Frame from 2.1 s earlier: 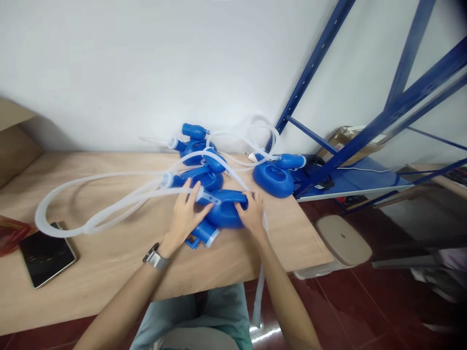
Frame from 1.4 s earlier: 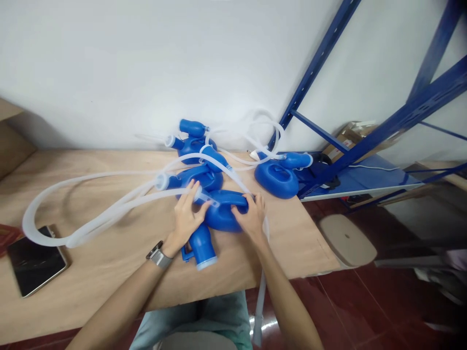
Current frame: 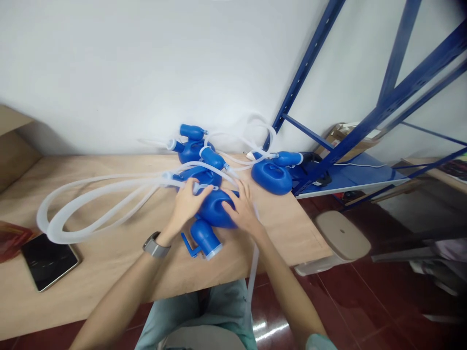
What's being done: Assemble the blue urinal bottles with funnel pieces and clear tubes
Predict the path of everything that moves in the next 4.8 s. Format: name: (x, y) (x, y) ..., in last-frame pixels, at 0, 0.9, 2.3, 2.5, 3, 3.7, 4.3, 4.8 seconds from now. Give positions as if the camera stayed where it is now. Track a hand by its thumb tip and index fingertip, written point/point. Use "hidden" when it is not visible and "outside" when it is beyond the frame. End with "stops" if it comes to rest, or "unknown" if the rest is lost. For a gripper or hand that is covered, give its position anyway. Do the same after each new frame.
long blue funnel piece with handle: (205, 238) (205, 238) (206, 243) (205, 244) (170, 224) (154, 225) stops
clear corrugated tube with cap: (55, 236) (58, 246) (62, 236) (68, 237) (72, 232) stops
left hand: (206, 186)/(200, 182) (208, 189)/(200, 182) (199, 254)/(204, 224) (204, 257)/(204, 223) (177, 236)/(168, 214) (170, 229)/(162, 208) (147, 223)/(152, 210) (154, 232)/(138, 210)
right hand: (222, 201)/(222, 190) (210, 193)/(210, 189) (254, 254)/(237, 242) (254, 246)/(237, 233) (232, 230)/(229, 221) (220, 223)/(213, 216) (213, 226)/(212, 224) (217, 220)/(212, 218)

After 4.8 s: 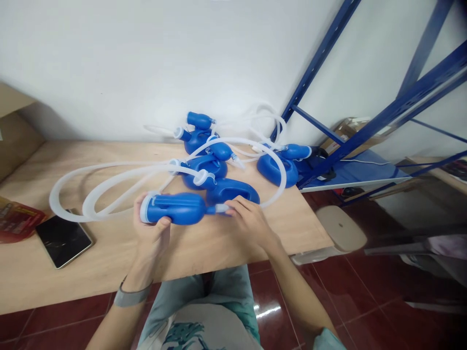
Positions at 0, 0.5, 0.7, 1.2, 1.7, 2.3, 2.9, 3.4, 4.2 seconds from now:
blue urinal bottle: (233, 193) (233, 193) (233, 193) (233, 193) (233, 193) (233, 193) (233, 193) (233, 193) (225, 205)
long blue funnel piece with handle: (176, 208) (171, 208) (173, 213) (174, 218) (182, 226) (196, 242) (190, 221) (198, 219) (199, 195)
clear corrugated tube with cap: (88, 212) (107, 212) (104, 210) (104, 209) (107, 210) (103, 210) (100, 210) (102, 210) (121, 204)
left hand: (169, 216)/(151, 195) (169, 219)/(141, 195) (175, 224)/(145, 202) (174, 233)/(142, 210) (184, 244)/(158, 219) (196, 261)/(174, 239) (187, 232)/(174, 210) (177, 221)/(187, 219) (202, 217)/(186, 190)
right hand: (228, 208)/(221, 206) (229, 207)/(221, 204) (226, 209)/(220, 206) (228, 209)/(219, 206) (232, 216)/(220, 205) (230, 220)/(216, 213) (225, 205)/(215, 199) (230, 204)/(221, 199) (229, 203)/(235, 191)

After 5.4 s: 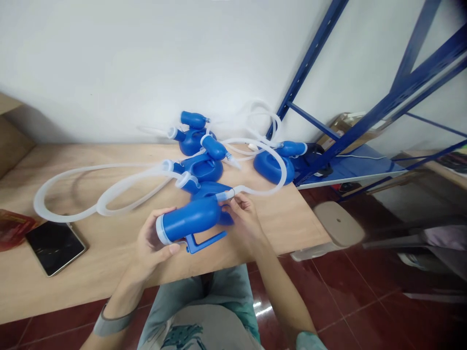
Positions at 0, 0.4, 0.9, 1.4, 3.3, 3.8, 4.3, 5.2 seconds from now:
blue urinal bottle: (219, 196) (219, 196) (219, 196) (219, 196) (175, 249) hidden hidden (86, 182)
long blue funnel piece with handle: (190, 220) (188, 214) (192, 215) (188, 215) (124, 216) hidden hidden (41, 152)
clear corrugated tube with cap: (101, 207) (102, 207) (102, 208) (101, 208) (119, 168) hidden hidden (120, 151)
blue urinal bottle: (202, 169) (202, 169) (202, 169) (202, 169) (202, 169) (189, 171) (213, 176) (228, 193)
short blue funnel piece with handle: (215, 148) (215, 148) (215, 148) (215, 148) (215, 148) (210, 146) (236, 155) (256, 172)
clear corrugated tube with cap: hidden hidden hidden hidden (145, 158) (145, 158) (113, 147) (144, 144)
white bottle neck ring: hidden hidden hidden hidden hidden hidden (186, 161) (202, 183)
left hand: (181, 241)/(174, 210) (180, 231)/(173, 207) (188, 236)/(177, 209) (180, 234)/(168, 208) (151, 241)/(146, 225) unknown
right hand: (229, 196)/(224, 195) (223, 197)/(219, 200) (218, 198)/(215, 204) (217, 203)/(213, 200) (252, 159)/(254, 150) (186, 165)/(188, 148) (214, 165)/(216, 157) (231, 185)/(234, 178)

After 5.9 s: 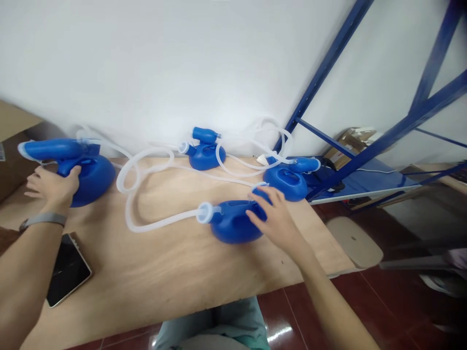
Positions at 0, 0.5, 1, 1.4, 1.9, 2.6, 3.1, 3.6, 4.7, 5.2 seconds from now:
blue urinal bottle: (236, 222) (231, 225) (230, 225) (211, 235) (211, 236) (224, 229) (229, 228) (231, 229) (218, 224) (235, 224)
short blue funnel piece with handle: (264, 198) (260, 207) (263, 164) (271, 195) (253, 203) (253, 203) (253, 203) (253, 203) (257, 201) (247, 208)
clear corrugated tube with cap: (168, 163) (174, 171) (174, 170) (178, 168) (176, 171) (171, 166) (172, 165) (172, 165) (180, 168) (178, 169)
white bottle neck ring: (206, 213) hidden hidden hidden hidden (182, 213) (191, 214) (182, 220) (166, 217) (175, 231)
translucent round funnel lid: hidden hidden (264, 139) hidden hidden hidden hidden hidden (229, 171) (224, 178)
left hand: (91, 161)/(71, 160) (211, 228)/(209, 208) (207, 230)/(202, 213) (184, 224)/(184, 222) (187, 220)/(180, 223) (156, 203)/(159, 205) (191, 222)/(189, 220) (185, 219)/(165, 229) (185, 216)/(177, 200) unknown
right hand: (251, 208)/(250, 193) (253, 205)/(254, 185) (259, 165)/(269, 150) (268, 189)/(271, 179) (224, 216)/(219, 204) (228, 222)/(223, 211) (233, 220)/(228, 210) (235, 222)/(230, 213) (255, 215)/(247, 210) (240, 222)/(237, 219)

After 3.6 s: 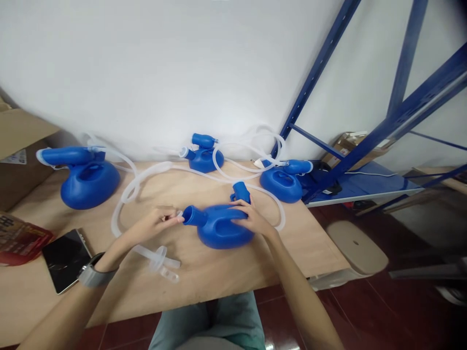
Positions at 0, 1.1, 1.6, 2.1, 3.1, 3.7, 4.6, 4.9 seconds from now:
blue urinal bottle: (225, 227) (210, 218) (219, 212) stops
short blue funnel piece with handle: (242, 193) (228, 189) (222, 197) (220, 209) (219, 226) (217, 229) (215, 244) (205, 248)
clear corrugated tube with cap: (171, 166) (177, 167) (176, 168) (184, 166) (184, 168) (180, 169) stops
white bottle neck ring: (180, 216) (163, 211) (167, 222) stops
translucent round funnel lid: hidden (221, 170) (216, 177) (203, 191) hidden (129, 222) (146, 231) (146, 231)
white funnel rim ring: hidden (222, 173) (217, 179) (204, 194) hidden (195, 218) (191, 239) (178, 239)
left hand: (182, 215)/(164, 224) (181, 211)/(175, 197) unknown
right hand: (230, 220)/(225, 212) (247, 212)/(241, 208) (233, 218)/(232, 216) (241, 225)/(236, 219) (247, 242)/(240, 221) (248, 238)/(241, 227) (246, 242)/(236, 234) (246, 248)/(235, 241)

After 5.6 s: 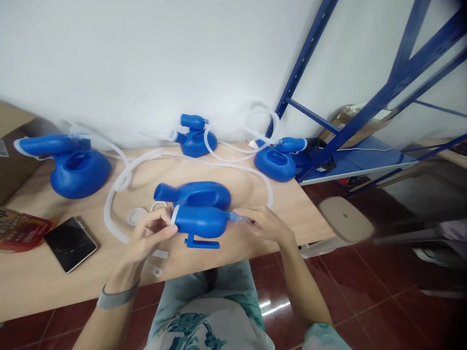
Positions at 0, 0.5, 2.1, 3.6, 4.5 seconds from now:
short blue funnel piece with handle: (202, 222) (232, 201) (184, 246) (114, 210) (153, 209)
white funnel rim ring: (174, 217) (141, 227) (153, 222) stops
left hand: (178, 221)/(164, 230) (151, 220)/(146, 227) (177, 255)/(161, 233) (112, 217)/(89, 211) (115, 190)/(103, 195)
right hand: (240, 219)/(228, 215) (254, 205)/(249, 196) (233, 231)/(226, 224) (236, 199)/(232, 190) (258, 197)/(260, 195)

